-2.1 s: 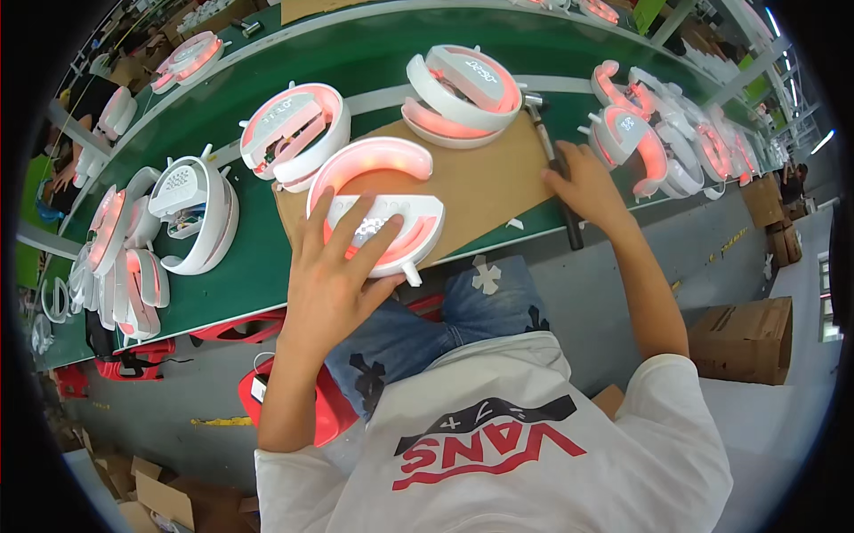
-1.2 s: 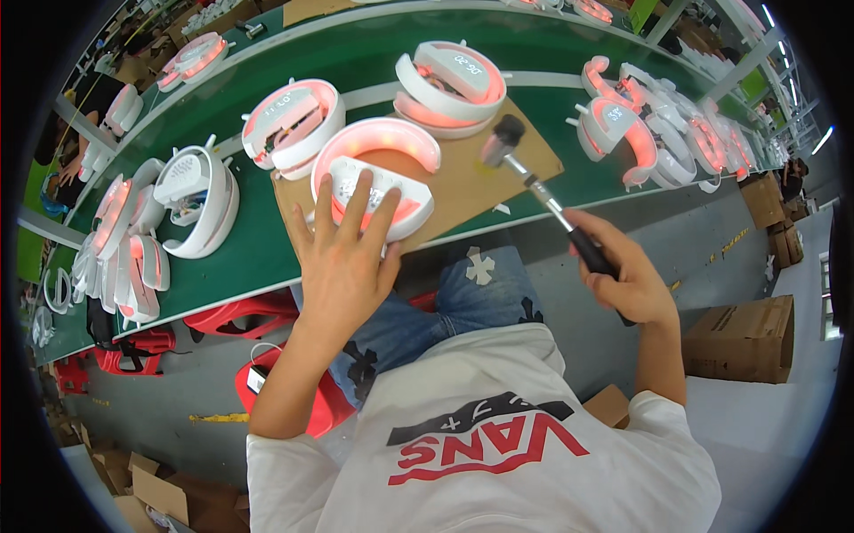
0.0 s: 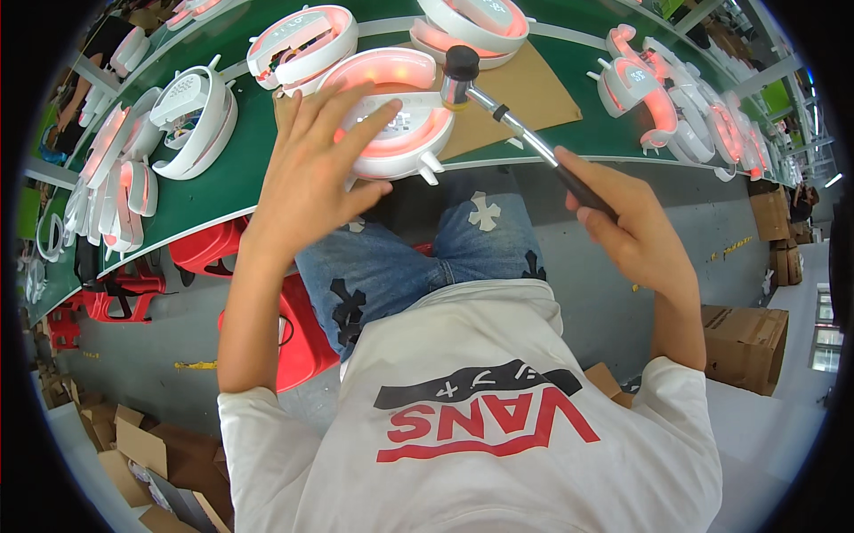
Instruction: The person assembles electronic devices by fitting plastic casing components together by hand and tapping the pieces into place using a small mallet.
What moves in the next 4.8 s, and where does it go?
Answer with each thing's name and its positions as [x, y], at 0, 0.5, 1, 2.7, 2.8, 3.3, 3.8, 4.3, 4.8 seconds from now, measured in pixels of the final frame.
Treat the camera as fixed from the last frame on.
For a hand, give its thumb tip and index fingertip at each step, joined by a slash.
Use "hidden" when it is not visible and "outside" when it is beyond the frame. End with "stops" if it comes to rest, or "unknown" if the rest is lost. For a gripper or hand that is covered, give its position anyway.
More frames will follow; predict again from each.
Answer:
mallet with black grip: [531, 141] [500, 175] [472, 184] [485, 91] [483, 92] [481, 92] [480, 96] [481, 94] [542, 134]
glowing white G-shaped clock lamp: [387, 113] [378, 107] [401, 104] [410, 107] [410, 108] [420, 108] [420, 106] [411, 112] [416, 113]
left hand: [382, 184]/[400, 107] [389, 173]/[397, 105] [381, 164]/[369, 99] [403, 171]/[399, 141] [403, 172]/[398, 141] [419, 161]/[395, 148] [410, 159]/[399, 145] [403, 166]/[408, 135] [418, 173]/[405, 141]
right hand: [593, 215]/[563, 151] [575, 254]/[542, 191] [559, 264]/[520, 203] [437, 175]/[460, 126] [434, 177]/[457, 126] [426, 172]/[453, 125] [427, 170]/[455, 121] [426, 170]/[455, 120] [554, 190]/[557, 133]

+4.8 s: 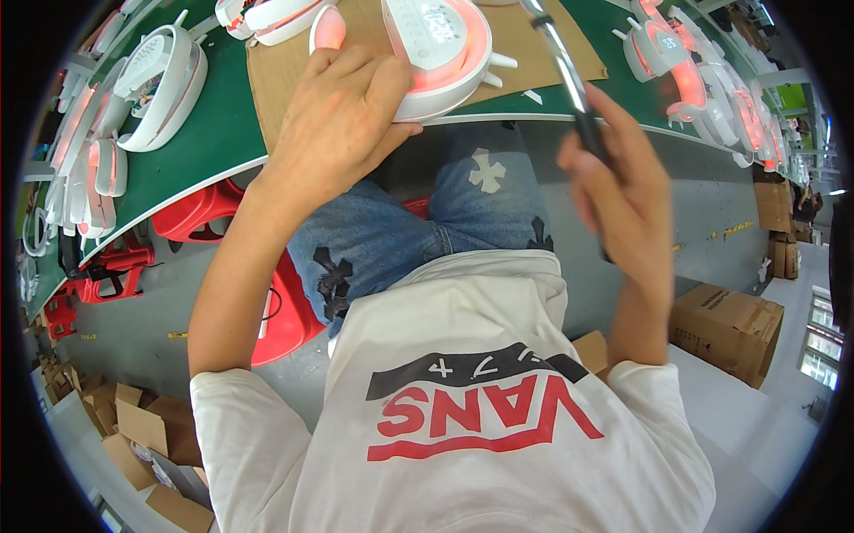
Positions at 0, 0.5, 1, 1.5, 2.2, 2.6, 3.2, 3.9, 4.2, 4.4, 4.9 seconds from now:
mallet with black grip: [571, 87] [546, 144] [549, 138] [579, 126] [559, 144] [544, 156] [522, 164] [563, 126] [470, 156] [504, 140] [548, 146]
glowing white G-shaped clock lamp: [411, 53] [410, 53] [404, 47] [406, 57] [411, 57] [413, 51] [411, 50] [431, 52] [437, 48] [436, 52] [416, 49]
left hand: [413, 125]/[397, 87] [411, 120]/[401, 89] [373, 115]/[375, 43] [365, 127]/[379, 77] [368, 120]/[388, 82] [388, 117]/[416, 78] [387, 119]/[399, 66] [395, 117]/[402, 79] [392, 121]/[403, 85] [395, 116]/[400, 87] [443, 124]/[431, 82]
right hand: [583, 156]/[589, 87] [601, 249]/[591, 169] [596, 232]/[583, 160] [615, 219]/[609, 149] [595, 242]/[591, 170] [591, 259]/[584, 186] [577, 265]/[567, 177] [606, 246]/[593, 159] [552, 265]/[529, 183] [571, 274]/[560, 165] [587, 239]/[579, 164]

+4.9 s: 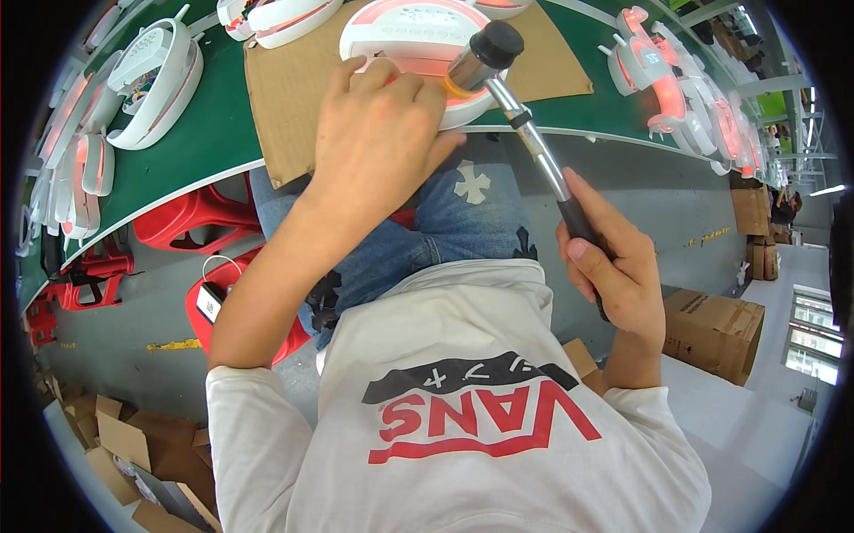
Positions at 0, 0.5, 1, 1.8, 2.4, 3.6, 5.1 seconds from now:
mallet with black grip: [540, 157] [615, 159] [551, 156] [551, 146] [569, 137] [634, 124] [566, 55]
glowing white G-shaped clock lamp: [416, 60] [432, 61] [425, 60] [431, 57] [421, 56] [419, 57] [464, 18]
left hand: [438, 135]/[429, 93] [451, 127]/[447, 100] [435, 130]/[433, 98] [425, 125]/[416, 88] [452, 109]/[427, 91] [443, 115]/[419, 89] [487, 137]/[475, 78]
right hand: [577, 244]/[569, 174] [624, 272]/[621, 192] [601, 252]/[588, 181] [609, 234]/[607, 159] [619, 237]/[609, 162] [637, 235]/[623, 158] [570, 80]/[556, 14]

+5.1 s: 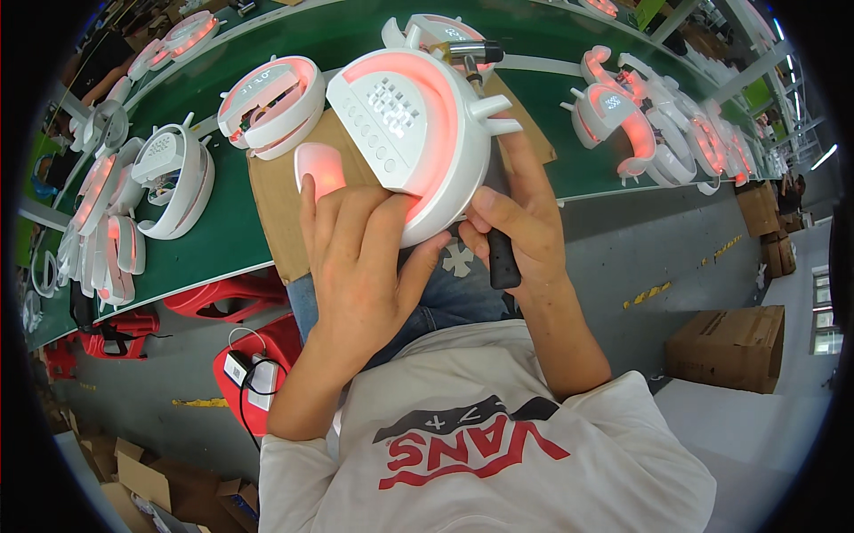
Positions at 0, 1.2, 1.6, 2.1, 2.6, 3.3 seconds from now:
mallet with black grip: [494, 153] [548, 155] [534, 130] [522, 124] stops
glowing white G-shaped clock lamp: [400, 144] [329, 157] [349, 129] [425, 163] [447, 178] [433, 182]
left hand: [438, 239]/[415, 198] [229, 172]/[251, 139] [275, 161]/[313, 142] [278, 171]/[366, 186] [340, 220]/[375, 176] [333, 225]/[364, 161]
right hand: [485, 189]/[486, 110] [560, 217]/[550, 185] [543, 174]/[546, 138] [502, 160]/[518, 81] [543, 170]/[518, 147] [521, 173]/[499, 158]

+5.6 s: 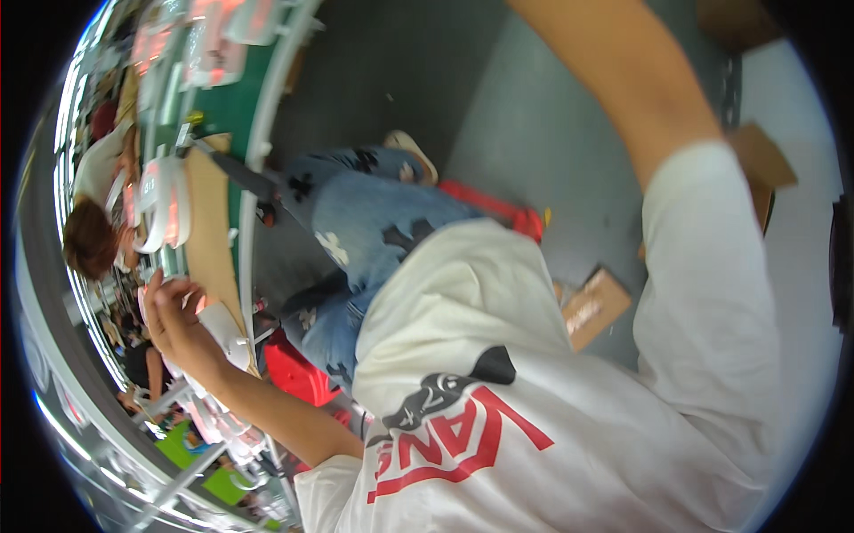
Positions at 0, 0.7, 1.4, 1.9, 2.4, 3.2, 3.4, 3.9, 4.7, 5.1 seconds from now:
white lamp front casing with clock display: hidden [165, 235] [146, 241] [142, 241] [198, 238] [186, 274] [199, 287] [223, 284] [241, 246] [349, 13]
unlit lamp base with blue battery and wires: hidden [206, 246] [239, 234] [206, 267] [227, 260] [219, 278] [223, 276] [254, 294] [275, 258] [386, 52]
left hand: [163, 291]/[164, 266] [236, 284]/[193, 240] [272, 281]/[232, 272] [193, 299]/[179, 281] [217, 294]/[189, 265] [254, 326]/[269, 276] [228, 354]/[237, 293] [272, 343]/[269, 311] [271, 315]/[289, 272] [297, 277]/[277, 250]
right hand: outside [231, 262]/[189, 261] [187, 246]/[150, 228] [182, 260]/[141, 230] [248, 260]/[210, 263] [246, 298]/[232, 299] [248, 334]/[239, 327] [245, 277]/[260, 214] [262, 245]/[258, 166] outside

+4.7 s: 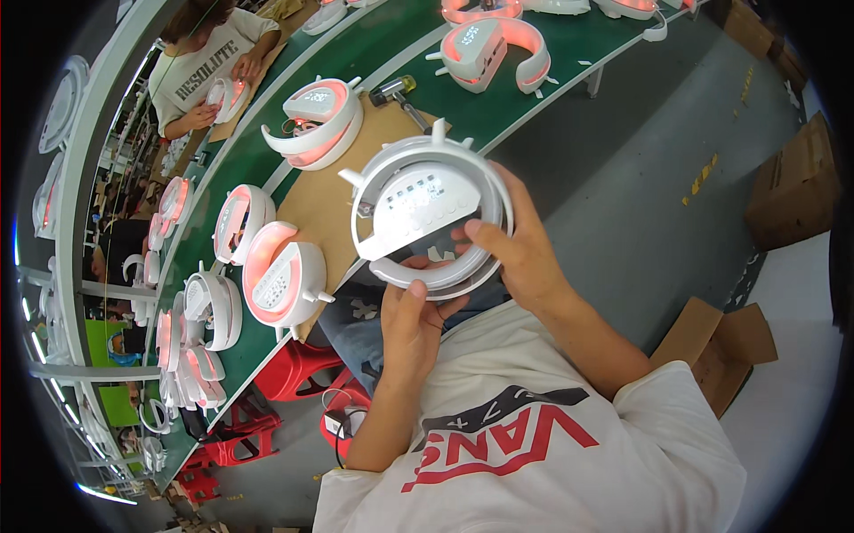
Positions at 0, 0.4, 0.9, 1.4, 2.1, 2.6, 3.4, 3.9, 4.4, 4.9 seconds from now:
white lamp front casing with clock display: [427, 208] [591, 120] [508, 60] [363, 10] [302, 36] [271, 53] stops
unlit lamp base with blue battery and wires: [435, 237] [588, 156] [524, 100] [390, 32] [317, 50] [279, 64] stops
glowing white G-shaped clock lamp: [494, 53] [494, 53] [494, 53] [494, 53] [494, 53] [494, 53] [529, 60] [393, 187] [394, 199] [395, 198]
glowing clock lamp with loose casing: [315, 123] [315, 123] [315, 123] [315, 123] [315, 123] [315, 123] [315, 123] [315, 123] [312, 126] [297, 108]
left hand: [416, 278]/[428, 256] [463, 262]/[452, 232] [479, 210]/[467, 175] [505, 299]/[504, 279] [452, 267]/[454, 259] [457, 293]/[459, 269] [376, 276]/[372, 261] [396, 236]/[328, 206] [382, 228]/[338, 205] [375, 225]/[336, 202]
right hand: [478, 220]/[486, 164] [631, 139]/[623, 123] [561, 49]/[556, 36] outside [296, 35]/[302, 33] outside [561, 47]/[565, 47] [422, 154]/[410, 118] [371, 129]/[344, 117] [344, 113]/[334, 94]

